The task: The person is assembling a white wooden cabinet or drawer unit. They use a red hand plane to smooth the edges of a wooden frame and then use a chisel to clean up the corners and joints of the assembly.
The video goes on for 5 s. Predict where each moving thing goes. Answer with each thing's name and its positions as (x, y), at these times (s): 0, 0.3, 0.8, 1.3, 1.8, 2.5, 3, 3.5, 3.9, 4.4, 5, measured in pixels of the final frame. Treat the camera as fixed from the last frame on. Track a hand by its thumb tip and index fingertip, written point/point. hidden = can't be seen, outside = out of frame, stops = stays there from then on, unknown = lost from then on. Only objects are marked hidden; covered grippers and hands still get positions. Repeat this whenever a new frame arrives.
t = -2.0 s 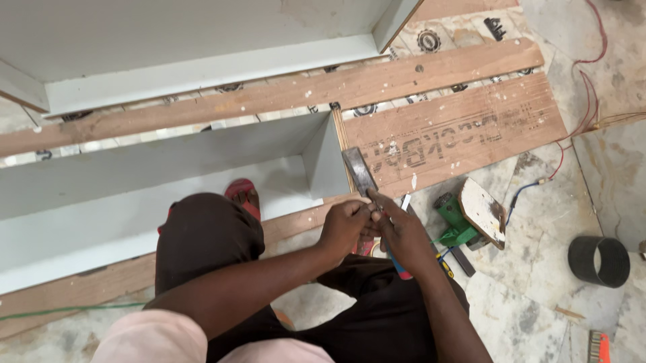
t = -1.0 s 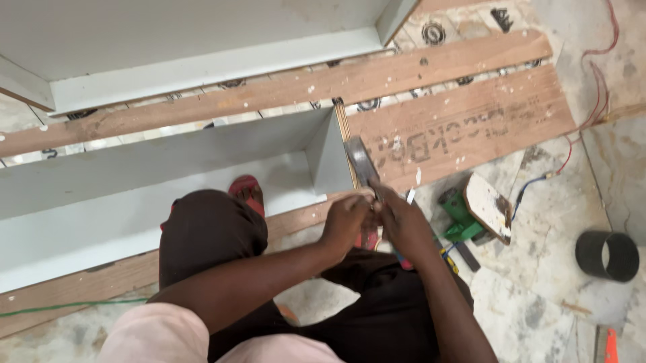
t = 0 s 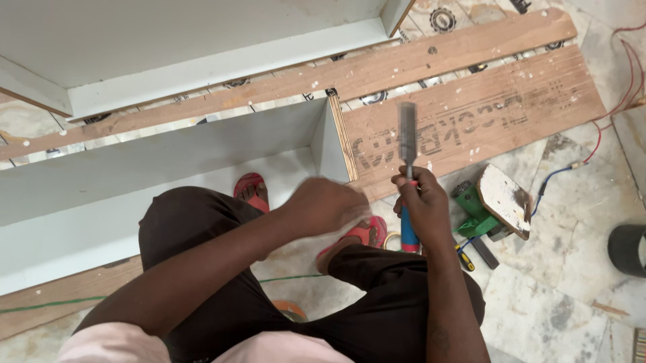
chisel with blue and red handle: (410, 177) (378, 193) (374, 189) (374, 191) (373, 191) (373, 189) (373, 190) (371, 192) (368, 181) (371, 176) (370, 171)
left hand: (361, 218)/(358, 206) (360, 203)/(362, 159) (359, 201)/(357, 157) (360, 197)/(357, 154) (359, 198)/(357, 154) (358, 193)/(356, 154) (358, 193)/(358, 152) (357, 192)/(358, 151) (353, 186)/(355, 150) (352, 180)/(354, 145) (354, 172)/(355, 138)
right hand: (400, 181)/(400, 171) (370, 198)/(382, 175) (366, 197)/(367, 172) (364, 196)/(364, 170) (361, 196)/(360, 169) (365, 197)/(366, 172) (364, 197)/(364, 172) (363, 200)/(364, 173) (365, 192)/(365, 166) (367, 187)/(364, 158) (363, 183)/(362, 155)

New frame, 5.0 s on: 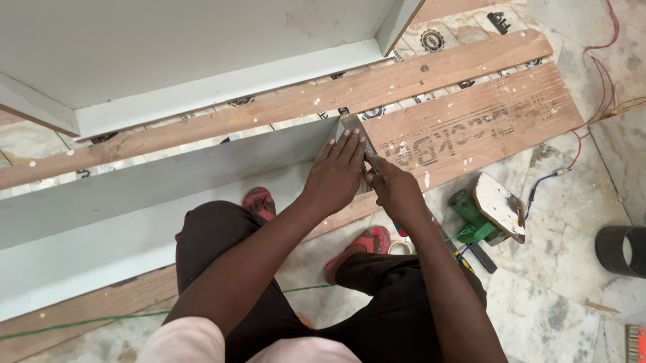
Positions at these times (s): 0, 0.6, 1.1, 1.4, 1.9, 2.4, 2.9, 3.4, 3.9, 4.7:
chisel with blue and red handle: (376, 169) (373, 173) (376, 173) (371, 180) (365, 174) (373, 177) (414, 140) (420, 74) (375, 63) (374, 64)
left hand: (360, 172)/(359, 139) (360, 173)/(360, 138) (362, 173)/(370, 145) (356, 158)/(343, 155) (354, 150)/(344, 157) (362, 156)/(350, 157) (380, 138)/(375, 135) (373, 107)/(374, 86) (342, 104)/(340, 105) (338, 102)/(334, 106)
right hand: (370, 181)/(367, 155) (363, 178)/(364, 154) (370, 178)/(377, 154) (362, 184)/(364, 162) (360, 178)/(359, 156) (364, 182)/(368, 161) (417, 146)/(409, 116) (389, 80)/(410, 69) (351, 70)/(371, 57) (349, 70)/(372, 57)

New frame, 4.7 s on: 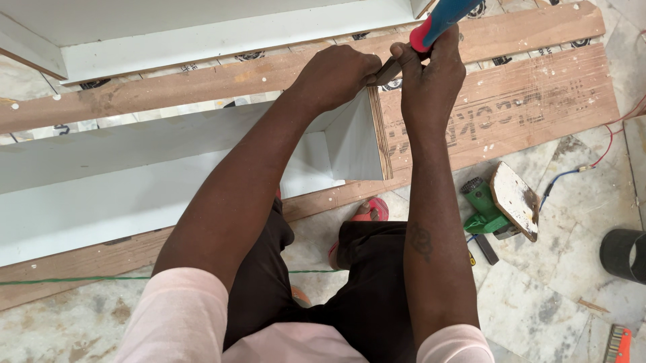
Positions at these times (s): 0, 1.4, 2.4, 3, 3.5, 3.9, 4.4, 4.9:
chisel with blue and red handle: (423, 38) (407, 25) (421, 37) (419, 38) (421, 41) (420, 44) (421, 36) (414, 38)
right hand: (393, 42)/(424, 30) (394, 31)/(411, 15) (394, 39)/(434, 9) (396, 38)/(437, 12) (396, 42)/(436, 14) (394, 43)/(431, 25) (399, 37)/(427, 19) (393, 40)/(422, 17)

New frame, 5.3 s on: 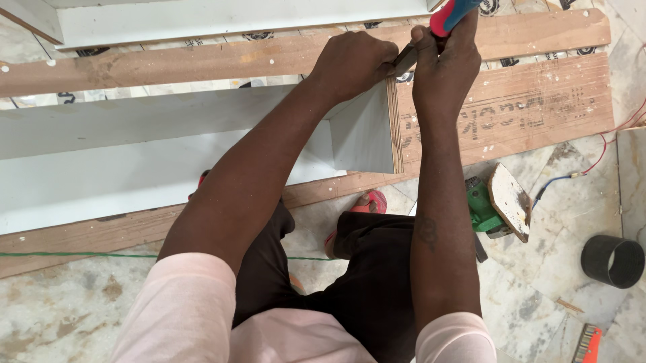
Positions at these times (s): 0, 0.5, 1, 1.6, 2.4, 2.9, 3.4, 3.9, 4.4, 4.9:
chisel with blue and red handle: (439, 26) (458, 31) (459, 33) (460, 30) (454, 35) (451, 37) (449, 34) (457, 36) stops
right hand: (418, 24)/(456, 2) (438, 31)/(469, 10) (432, 33)/(477, 10) (438, 29)/(473, 12) (430, 34)/(481, 8) (426, 34)/(469, 17) (428, 39)/(460, 20) (434, 36)/(467, 23) (436, 32)/(471, 19) (435, 36)/(483, 16)

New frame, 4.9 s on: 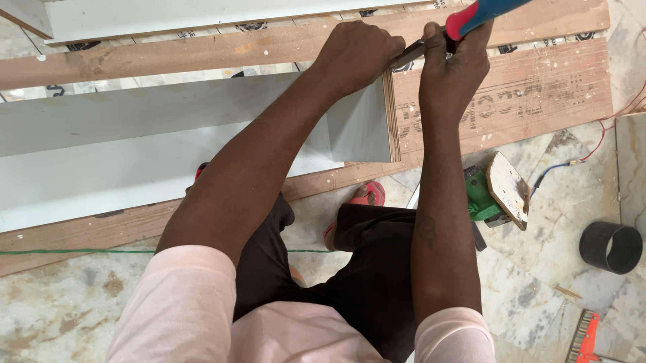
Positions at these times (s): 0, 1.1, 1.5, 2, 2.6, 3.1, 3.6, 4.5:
chisel with blue and red handle: (455, 26) (517, 93) (532, 157) (486, 207) (419, 160) (402, 142) (401, 137) (413, 138)
left hand: (387, 53)/(385, 53) outside/(417, 13) (475, 29)/(468, 23) (468, 84)/(466, 73) (379, 41)/(376, 42) (374, 81)/(380, 51) (378, 78)/(378, 55) (377, 59)/(375, 54)
right hand: (429, 25)/(477, 4) (607, 178)/(528, 62) (599, 313)/(578, 155) (554, 347)/(516, 230) (413, 181)/(426, 146) (396, 157)/(407, 128) (397, 149)/(405, 122) (405, 146)/(418, 127)

